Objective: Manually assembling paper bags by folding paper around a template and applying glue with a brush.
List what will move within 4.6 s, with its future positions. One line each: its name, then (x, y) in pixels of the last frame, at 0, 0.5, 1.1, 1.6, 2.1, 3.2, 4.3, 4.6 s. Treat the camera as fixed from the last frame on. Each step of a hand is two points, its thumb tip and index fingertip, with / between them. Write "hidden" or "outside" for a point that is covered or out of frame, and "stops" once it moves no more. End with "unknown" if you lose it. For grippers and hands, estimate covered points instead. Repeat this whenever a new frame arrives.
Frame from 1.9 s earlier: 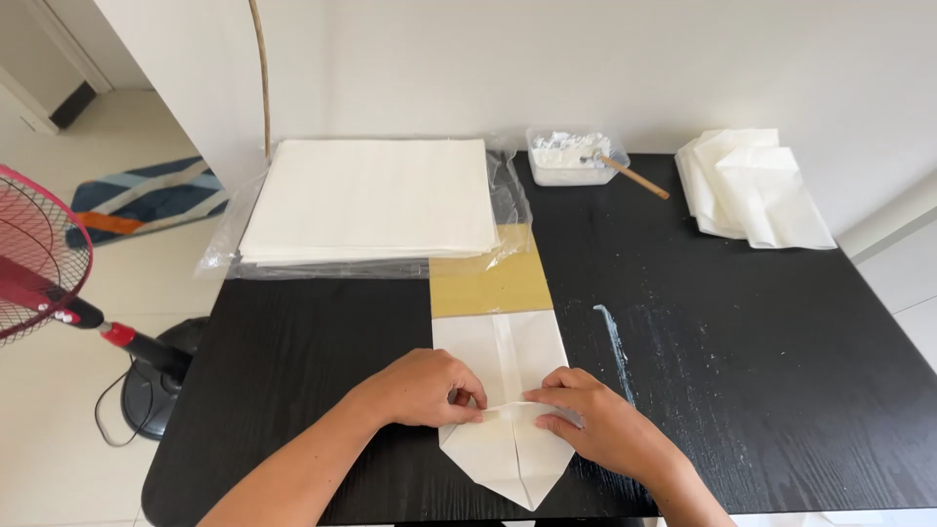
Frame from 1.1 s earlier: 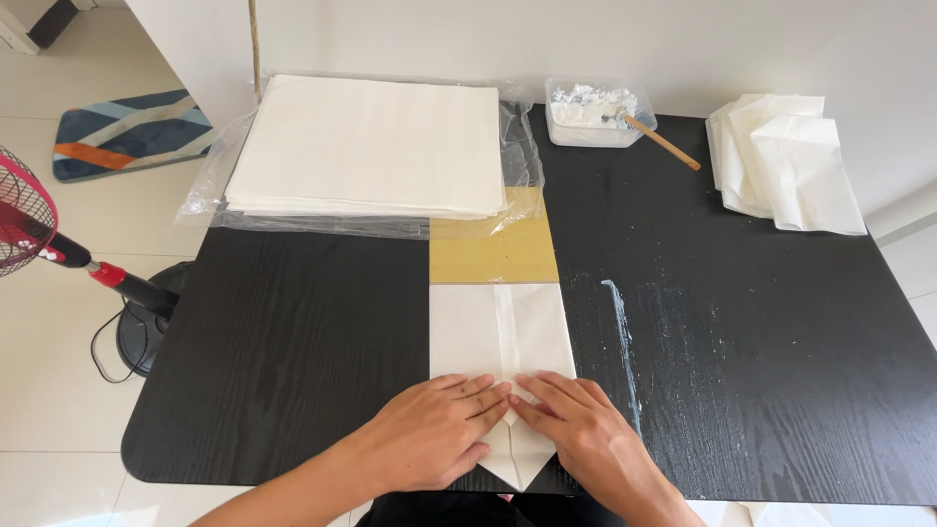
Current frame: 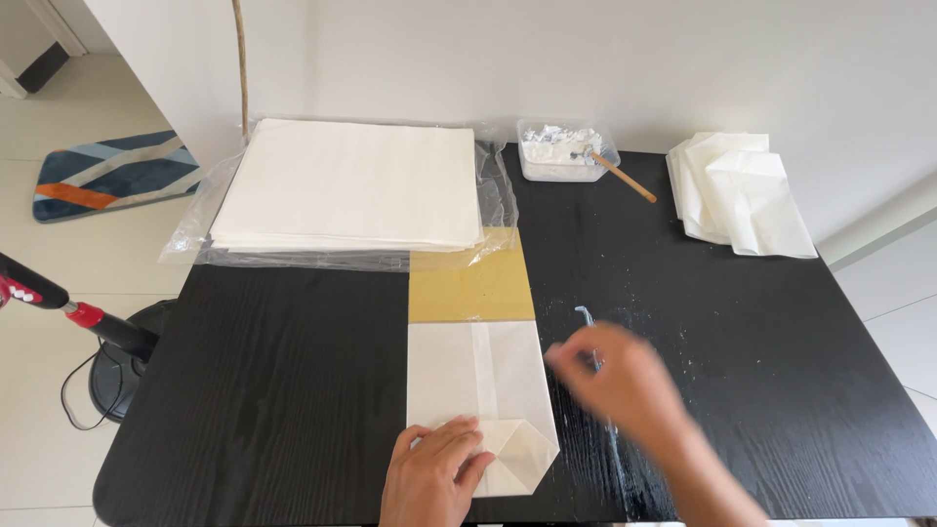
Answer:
wooden glue brush: (618, 174) (639, 165) (703, 153) (725, 347) (692, 410) (630, 423) (618, 414) (631, 400)
left hand: (493, 462)/(482, 439) (490, 457)/(485, 428) outside/(510, 497) (492, 512)/(510, 450) (486, 502)/(502, 441) (502, 524)/(500, 427) (507, 519)/(496, 427) (508, 513)/(493, 428)
right hand: (554, 354)/(562, 358) (637, 166)/(627, 163) (772, 123)/(726, 150) (768, 319)/(759, 318) (722, 383)/(710, 371) (649, 393)/(632, 384) (633, 381)/(614, 371) (645, 375)/(628, 364)

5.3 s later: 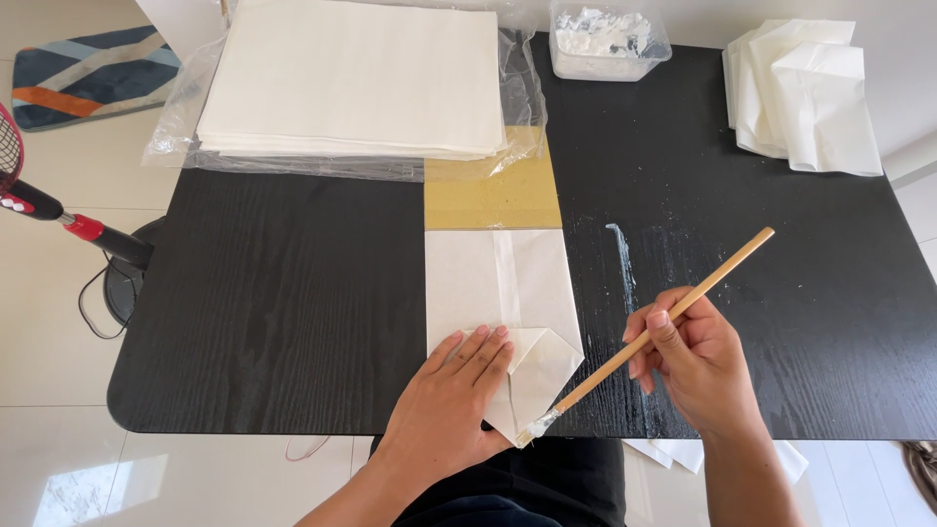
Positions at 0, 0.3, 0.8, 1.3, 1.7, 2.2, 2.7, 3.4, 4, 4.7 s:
wooden glue brush: (647, 335) (657, 337) (657, 338) (681, 322) (662, 329) (657, 326) (652, 322) (766, 402) (747, 416) (761, 444)
left hand: (521, 430)/(512, 345) (520, 429)/(511, 344) (522, 427)/(512, 344) (521, 429)/(512, 344) (522, 427)/(511, 342) (522, 428)/(511, 343) (522, 430)/(511, 344) (510, 437)/(517, 354) (504, 435)/(507, 366) (508, 440)/(506, 366)
right hand: (655, 311)/(649, 326) (663, 314)/(659, 327) (657, 316)/(656, 332) (691, 298)/(685, 314) (669, 304)/(660, 320) (662, 300)/(658, 314) (656, 293)/(652, 311) (705, 399)/(698, 385) (679, 417)/(669, 396) (677, 432)/(678, 404)

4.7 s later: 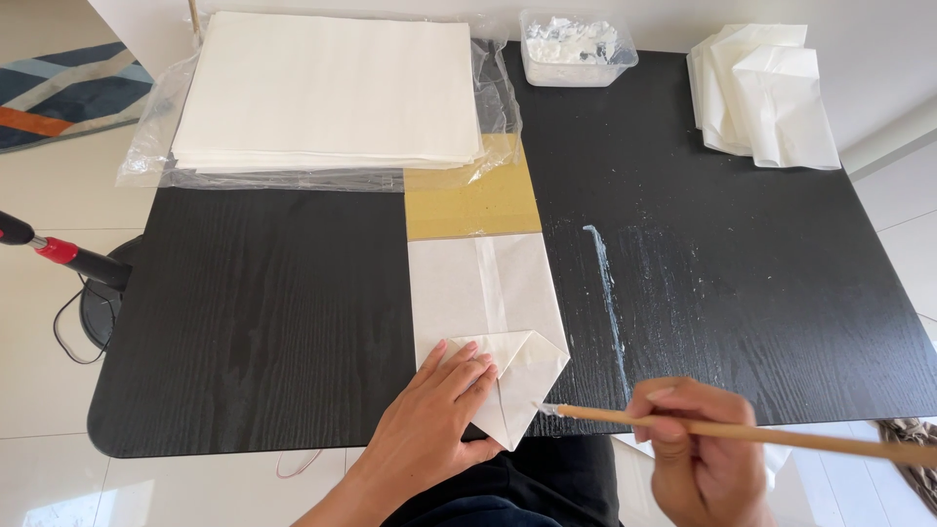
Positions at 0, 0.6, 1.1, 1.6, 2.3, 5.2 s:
wooden glue brush: (739, 432) (751, 429) (687, 455) (697, 457) (674, 374) (742, 32)
left hand: (501, 443)/(496, 370) (500, 442)/(477, 431) (500, 443)/(479, 445) (498, 443)/(483, 446) (503, 460)/(504, 394) (483, 392)/(479, 351)
right hand: (661, 425)/(661, 399) (721, 417)/(718, 406) (636, 455)/(625, 432) (651, 457)/(643, 435) (679, 356)/(668, 361) (766, 8)/(742, 24)

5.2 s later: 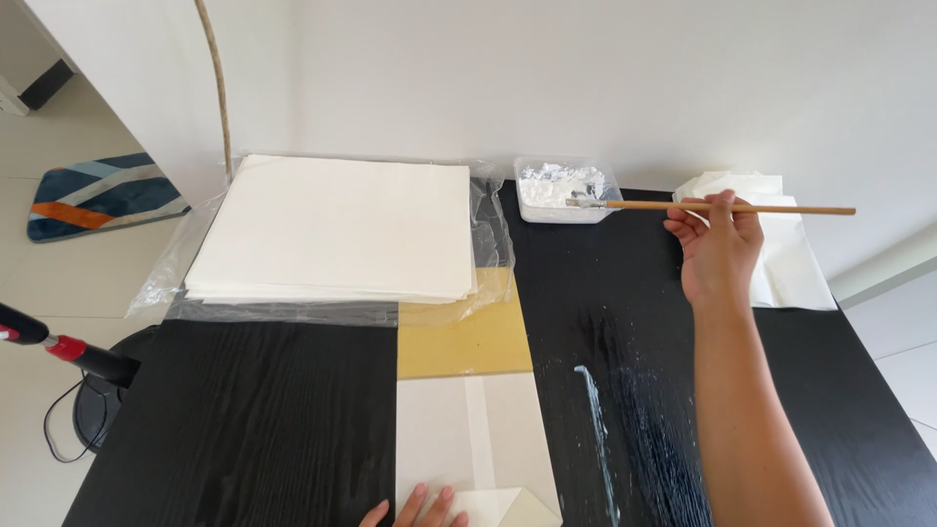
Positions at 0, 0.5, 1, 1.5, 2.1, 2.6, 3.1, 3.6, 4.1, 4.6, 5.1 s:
white paper bag: (476, 454) (472, 473) (472, 472) (472, 475) (473, 475) (476, 480) stops
wooden glue brush: (710, 206) (667, 386) (618, 512) (622, 500) (612, 512) (611, 508) (619, 495) (625, 499) (638, 509) (648, 519) outside
left hand: outside/(461, 505) outside/(466, 519) outside/(455, 510) outside/(450, 515) outside/(451, 512) outside/(452, 513) outside/(451, 513) outside/(458, 516) outside/(452, 509) outside/(451, 509) outside/(469, 526)
right hand: (730, 190)/(710, 199) (679, 366)/(680, 375) (626, 493)/(623, 485) (621, 492)/(624, 464) (598, 508)/(596, 468) (594, 502)/(590, 461) (599, 493)/(593, 454) (600, 503)/(596, 463) (601, 513)/(605, 479) outside/(608, 499) outside/(609, 505)

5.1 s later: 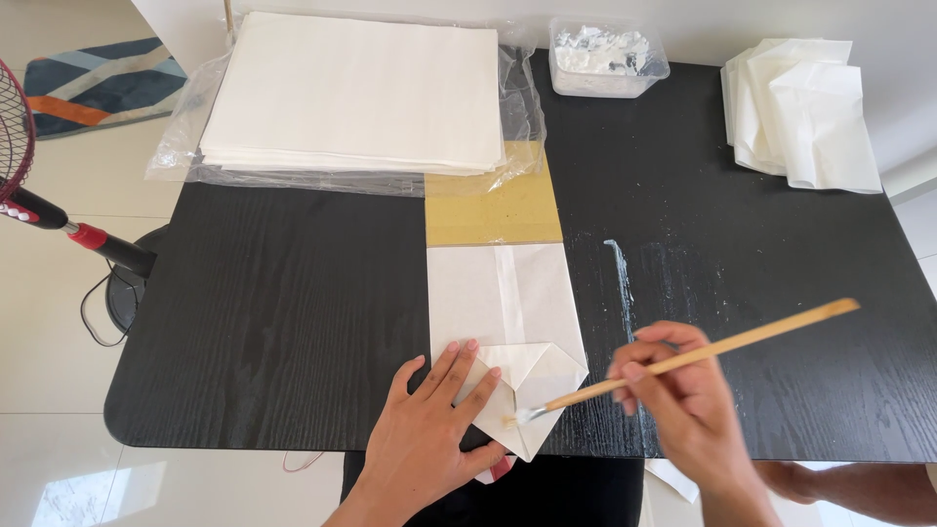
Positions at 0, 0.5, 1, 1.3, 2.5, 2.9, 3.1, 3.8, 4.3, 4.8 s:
wooden glue brush: (681, 362) (734, 367) (688, 369) (718, 377) (696, 408) (699, 418) (706, 427) (801, 128) (685, 57) (675, 76)
left hand: (507, 445)/(496, 372) (502, 446)/(495, 370) (510, 454)/(487, 362) (510, 460)/(488, 362) (509, 460)/(486, 364) (509, 461)/(486, 362) (509, 462)/(485, 361) (514, 465)/(483, 375) (492, 396)/(479, 385) (515, 416)/(484, 357)
right hand: (632, 373)/(638, 344) (679, 373)/(687, 342) (638, 380)/(644, 352) (662, 383)/(671, 356) (642, 410)/(648, 383) (649, 420)/(655, 393) (655, 428)/(663, 401) (752, 111)/(763, 108) (667, 59)/(664, 53) (666, 116)/(701, 108)

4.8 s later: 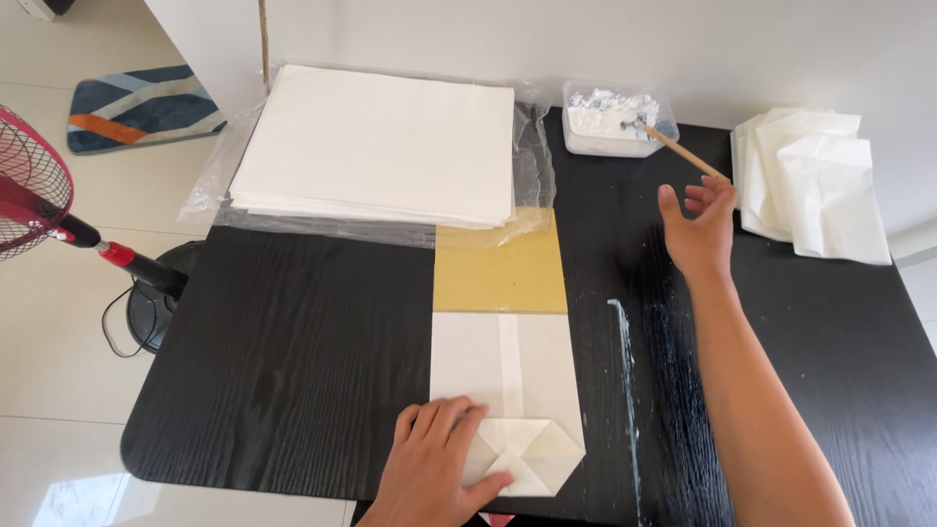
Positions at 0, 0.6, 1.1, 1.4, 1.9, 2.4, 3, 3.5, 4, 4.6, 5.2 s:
white paper bag: (505, 397) (503, 404) (501, 406) (495, 415) (484, 471) (483, 466) (491, 461) outside outside (435, 496) (434, 450)
yellow cardboard template: (498, 266) (498, 266) (498, 266) (494, 282) (506, 312) (507, 307) (509, 339) (499, 422) (499, 416) (557, 449) (580, 451)
left hand: (511, 477)/(484, 413) (511, 457)/(489, 420) (500, 469)/(500, 427) (483, 469)/(478, 479) outside outside outside/(499, 494) outside/(445, 472) outside/(441, 452) (410, 487)/(374, 439) (430, 462)/(427, 479)
right hand: (668, 190)/(702, 182) (530, 501)/(544, 406) (517, 471)/(532, 444) (520, 484)/(527, 485) (520, 328)/(549, 289) (524, 297)/(555, 262) (585, 360)/(588, 367) outside/(517, 486) (497, 357)/(540, 315) (659, 418)/(710, 466) (694, 428)/(709, 485)

